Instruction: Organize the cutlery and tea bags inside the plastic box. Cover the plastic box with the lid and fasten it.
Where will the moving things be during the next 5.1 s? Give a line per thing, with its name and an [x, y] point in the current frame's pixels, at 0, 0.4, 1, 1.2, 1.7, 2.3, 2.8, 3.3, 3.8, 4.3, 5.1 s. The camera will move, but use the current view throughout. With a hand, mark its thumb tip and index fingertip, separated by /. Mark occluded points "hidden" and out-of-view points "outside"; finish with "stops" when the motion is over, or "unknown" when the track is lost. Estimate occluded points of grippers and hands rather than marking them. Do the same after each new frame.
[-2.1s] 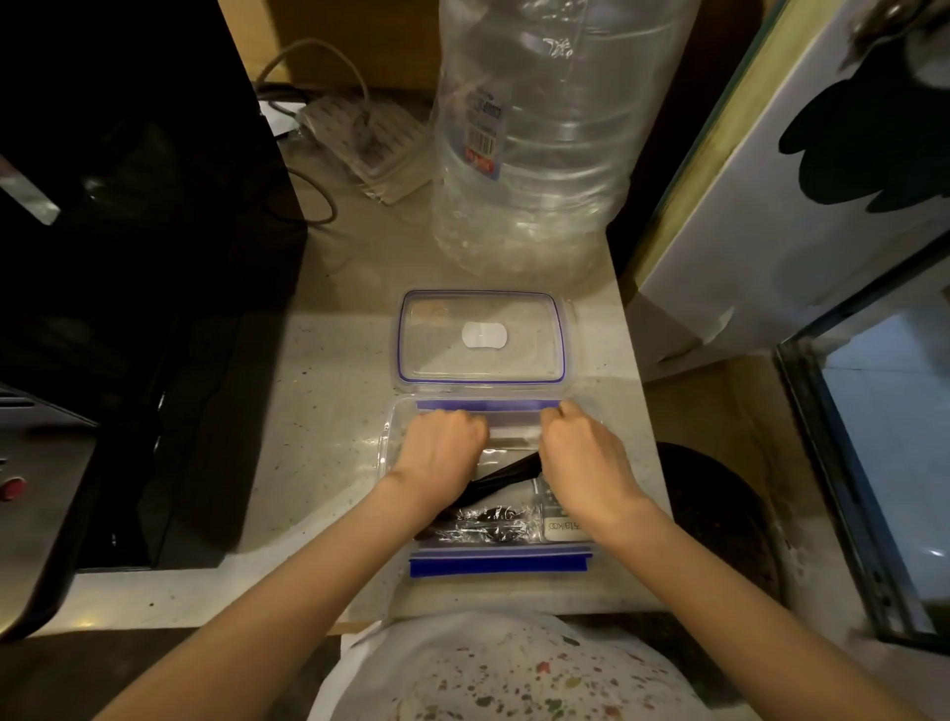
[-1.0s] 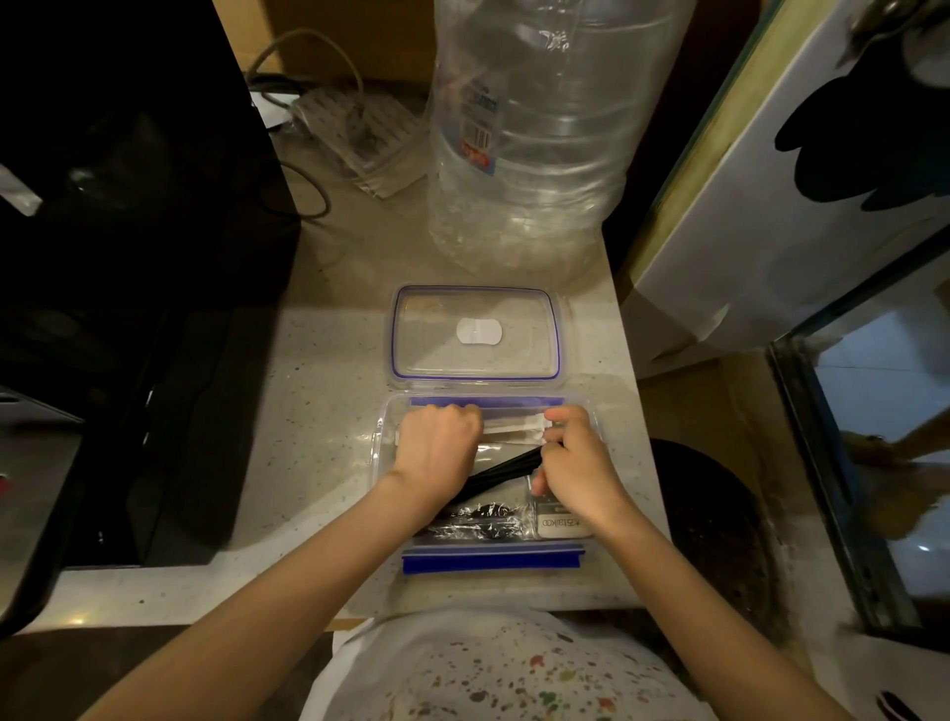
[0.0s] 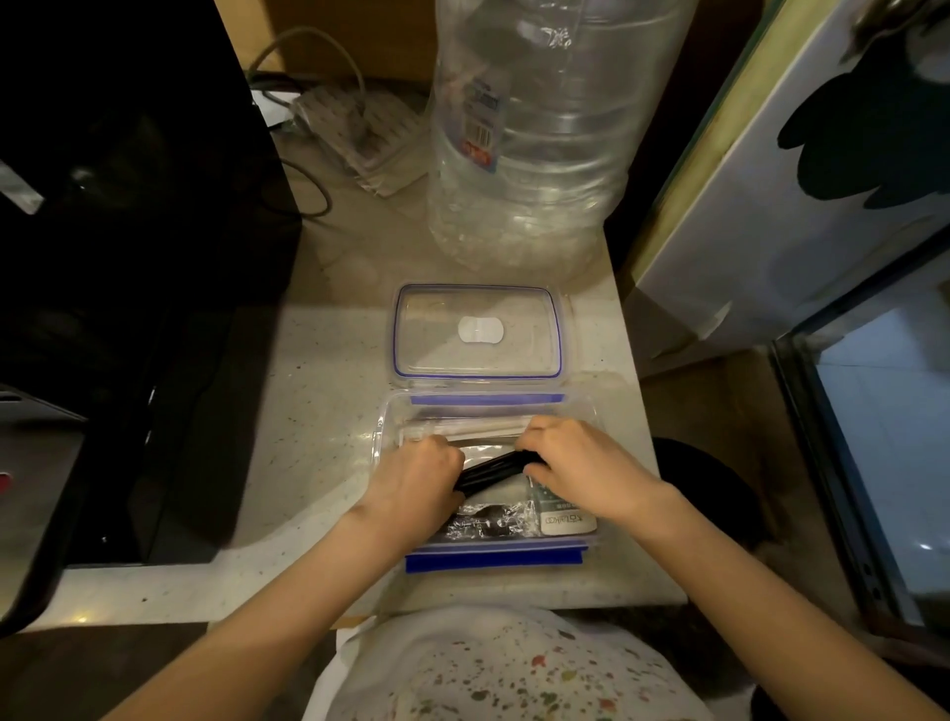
clear lid with blue rim: [478, 330] [478, 330] [478, 330] [478, 330] [478, 330] [478, 330] [478, 330] [478, 330] [478, 330] [478, 330] [488, 286]
left hand: [455, 478]/[448, 462] [433, 482]/[441, 465] [440, 474]/[446, 468] [443, 454]/[449, 449] [431, 459]/[442, 444] [440, 419]/[446, 415] [455, 423]/[456, 433] [525, 508]/[520, 493] [496, 501]/[488, 500] [408, 324]/[404, 314] [378, 294]/[366, 285]
right hand: [523, 461]/[514, 452] [521, 459]/[507, 454] [512, 447]/[506, 447] [509, 431]/[500, 432] [518, 466]/[517, 454] [509, 438]/[507, 424] [515, 443]/[512, 437] [566, 507]/[569, 480] [580, 480]/[568, 478] [576, 323]/[568, 323] [593, 311]/[584, 311]

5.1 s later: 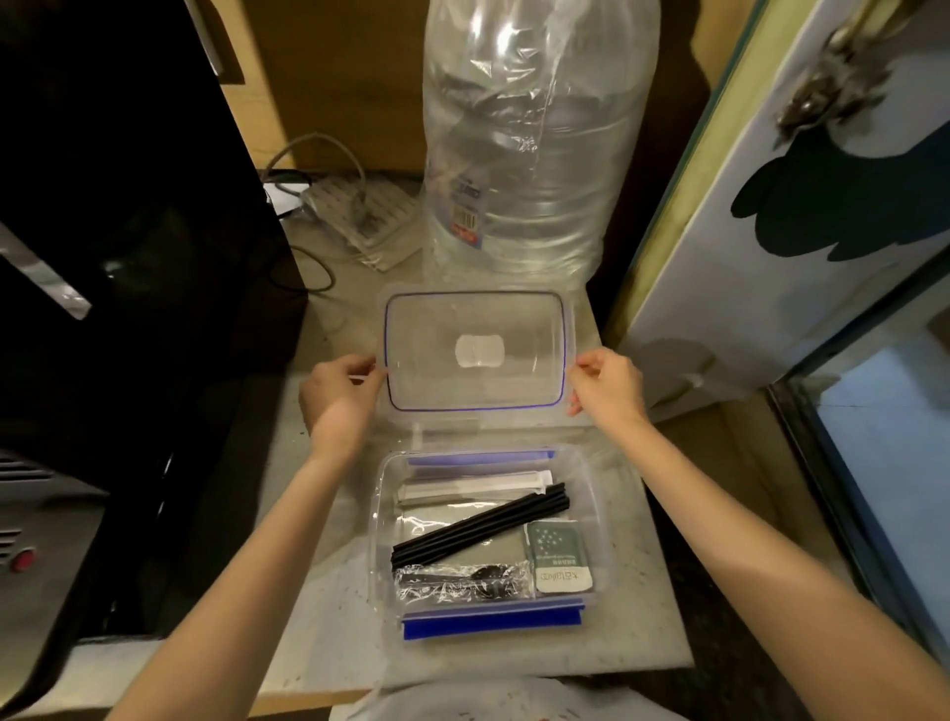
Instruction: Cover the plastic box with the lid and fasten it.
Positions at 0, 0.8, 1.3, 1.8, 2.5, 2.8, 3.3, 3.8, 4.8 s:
clear plastic box with blue clips: [487, 541] [487, 541] [487, 541] [487, 541] [487, 541] [487, 541] [487, 541] [487, 541] [487, 508]
clear lid with blue rim: [478, 351] [493, 489] [493, 516] [490, 507] [487, 494] [489, 503] [490, 505] [487, 491] [485, 491]
left hand: [377, 363]/[365, 354] [397, 507]/[373, 465] [394, 534]/[370, 486] [391, 523]/[369, 475] [455, 604]/[466, 543] [459, 615]/[471, 546] [476, 603]/[478, 554] [434, 445]/[427, 412] [446, 450]/[448, 423]
right hand: [578, 370]/[570, 370] [581, 475]/[591, 436] [583, 506]/[592, 456] [580, 496]/[582, 449] [524, 610]/[517, 536] [522, 609]/[515, 538] [522, 584]/[512, 544] [526, 469]/[524, 424] [519, 464]/[496, 412]

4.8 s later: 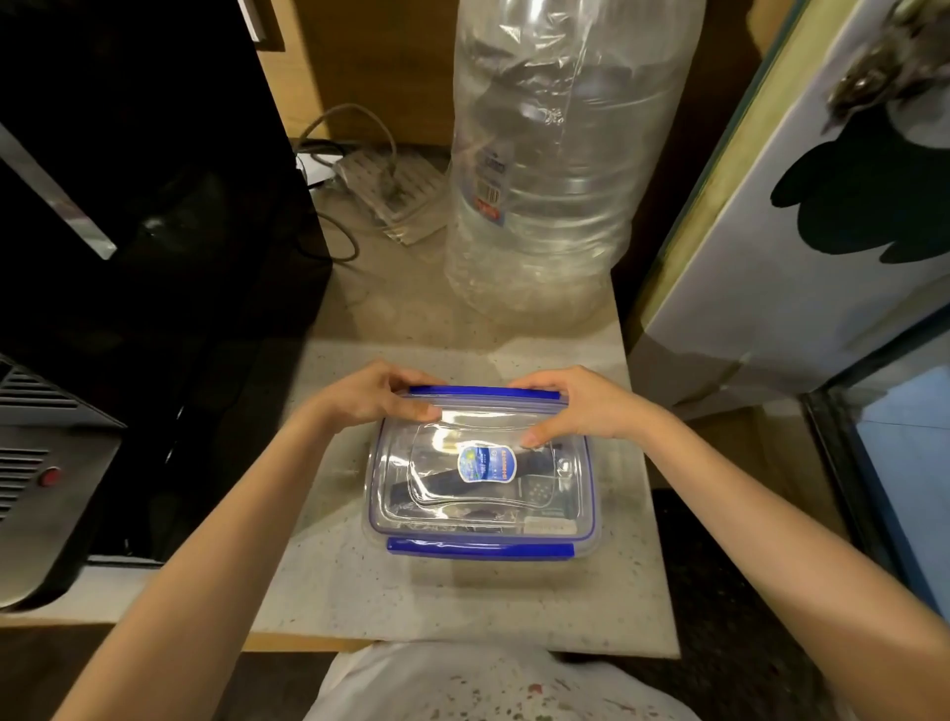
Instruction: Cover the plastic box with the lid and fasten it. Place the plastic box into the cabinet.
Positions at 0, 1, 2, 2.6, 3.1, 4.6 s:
clear plastic box with blue clips: [482, 479] [499, 426] hidden hidden hidden hidden
clear lid with blue rim: [484, 464] [501, 398] outside hidden hidden hidden
left hand: [448, 420]/[454, 396] [478, 522]/[439, 399] outside unknown
right hand: [519, 441]/[503, 389] [531, 420]/[572, 398] outside unknown

